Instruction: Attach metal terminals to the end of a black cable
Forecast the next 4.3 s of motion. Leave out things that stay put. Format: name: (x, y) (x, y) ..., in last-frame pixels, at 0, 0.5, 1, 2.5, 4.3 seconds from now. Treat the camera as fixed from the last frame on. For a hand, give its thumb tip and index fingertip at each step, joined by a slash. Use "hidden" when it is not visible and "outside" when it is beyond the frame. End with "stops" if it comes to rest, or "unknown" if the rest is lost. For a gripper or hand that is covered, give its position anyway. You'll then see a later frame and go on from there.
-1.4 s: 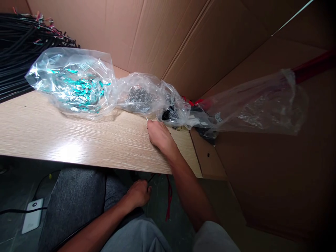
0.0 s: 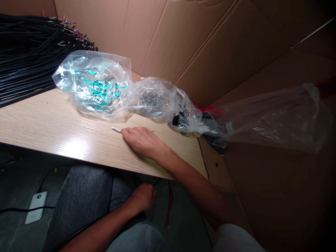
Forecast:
black cable: (156, 183) (156, 183) hidden hidden (85, 227)
flat white strip: (118, 130) (108, 135) (96, 141) (129, 121) (116, 133)
left hand: (154, 192)/(151, 193) (155, 192)/(151, 193) (159, 197)/(156, 192) unknown
right hand: (131, 133)/(128, 135) (146, 120)/(142, 121) (113, 143)/(109, 146) (138, 130)/(133, 130) (123, 140)/(123, 139)

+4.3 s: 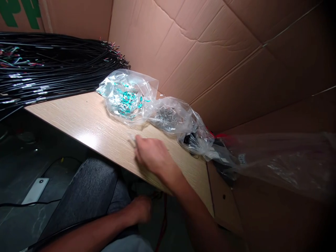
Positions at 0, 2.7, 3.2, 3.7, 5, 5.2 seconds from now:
black cable: (79, 224) (78, 223) (120, 209) (152, 199) (172, 191) (178, 189)
flat white strip: (133, 139) (152, 137) (153, 151) (156, 169) (213, 155) (215, 155)
black thread snips: hidden hidden hidden (179, 173) (245, 173) (259, 171)
left hand: (156, 215)/(153, 208) (154, 213)/(151, 208) (151, 210)/(147, 203) (149, 211)/(145, 208) unknown
right hand: (138, 146)/(137, 145) (156, 147)/(153, 145) unknown

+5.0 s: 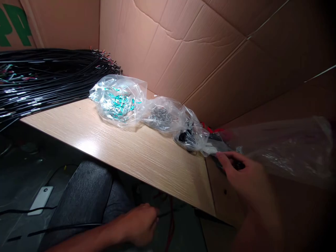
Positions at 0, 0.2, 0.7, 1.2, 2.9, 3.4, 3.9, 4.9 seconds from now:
black cable: (167, 187) (171, 184) (116, 127) (127, 126) (131, 138) (126, 133) stops
black thread snips: (236, 164) (248, 160) (201, 123) (197, 135) (246, 140) (221, 134) (216, 132) (203, 127)
right hand: (215, 151)/(217, 158) (229, 146)/(226, 151) (194, 115)/(187, 116) (193, 121)/(186, 122) (243, 124)/(243, 132) (212, 125)/(212, 122) unknown

